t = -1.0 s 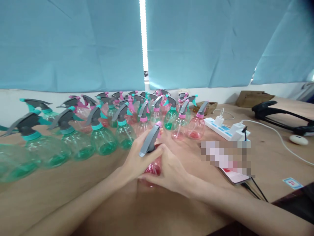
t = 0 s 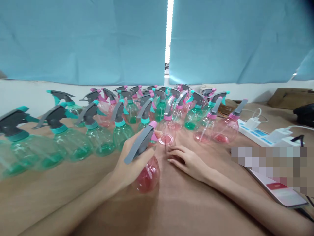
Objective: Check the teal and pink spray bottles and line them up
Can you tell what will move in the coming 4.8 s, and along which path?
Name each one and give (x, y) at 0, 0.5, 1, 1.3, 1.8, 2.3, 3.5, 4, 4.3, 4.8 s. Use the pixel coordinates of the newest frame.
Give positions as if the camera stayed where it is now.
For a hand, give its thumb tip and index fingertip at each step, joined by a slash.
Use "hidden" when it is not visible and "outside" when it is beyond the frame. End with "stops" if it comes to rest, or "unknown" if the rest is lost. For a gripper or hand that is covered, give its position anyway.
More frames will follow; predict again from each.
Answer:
left hand: (152, 148)/(158, 139) (151, 149)/(158, 141) (150, 150)/(155, 143) (152, 149)/(155, 146) (151, 150)/(159, 140) (150, 150)/(148, 153) (148, 150)/(148, 155) (146, 153)/(147, 155) (147, 152)/(149, 154) (154, 147)/(158, 143)

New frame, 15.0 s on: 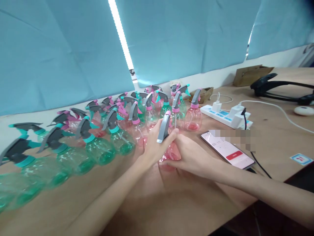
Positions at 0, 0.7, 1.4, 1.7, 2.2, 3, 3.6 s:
pink spray bottle with grey trigger: (169, 149) (157, 129) stops
pink spray bottle with grey trigger: (177, 120) (177, 120) (177, 120) (176, 121) (176, 134) (130, 182) (125, 186)
left hand: (176, 129)/(172, 119) (150, 156)/(150, 152) (159, 152)/(161, 151) (163, 150)/(164, 150) (167, 144)/(165, 139) (130, 160)/(130, 158) (126, 169)/(126, 168)

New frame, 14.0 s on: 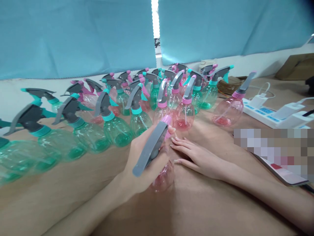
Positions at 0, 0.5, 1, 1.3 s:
pink spray bottle with grey trigger: (161, 171) (161, 174) (160, 176) (160, 178)
left hand: (163, 150)/(165, 143) (162, 154)/(162, 154) unknown
right hand: (176, 163)/(170, 147) (176, 163)/(170, 147) (176, 164)/(169, 147) (178, 175)/(169, 147)

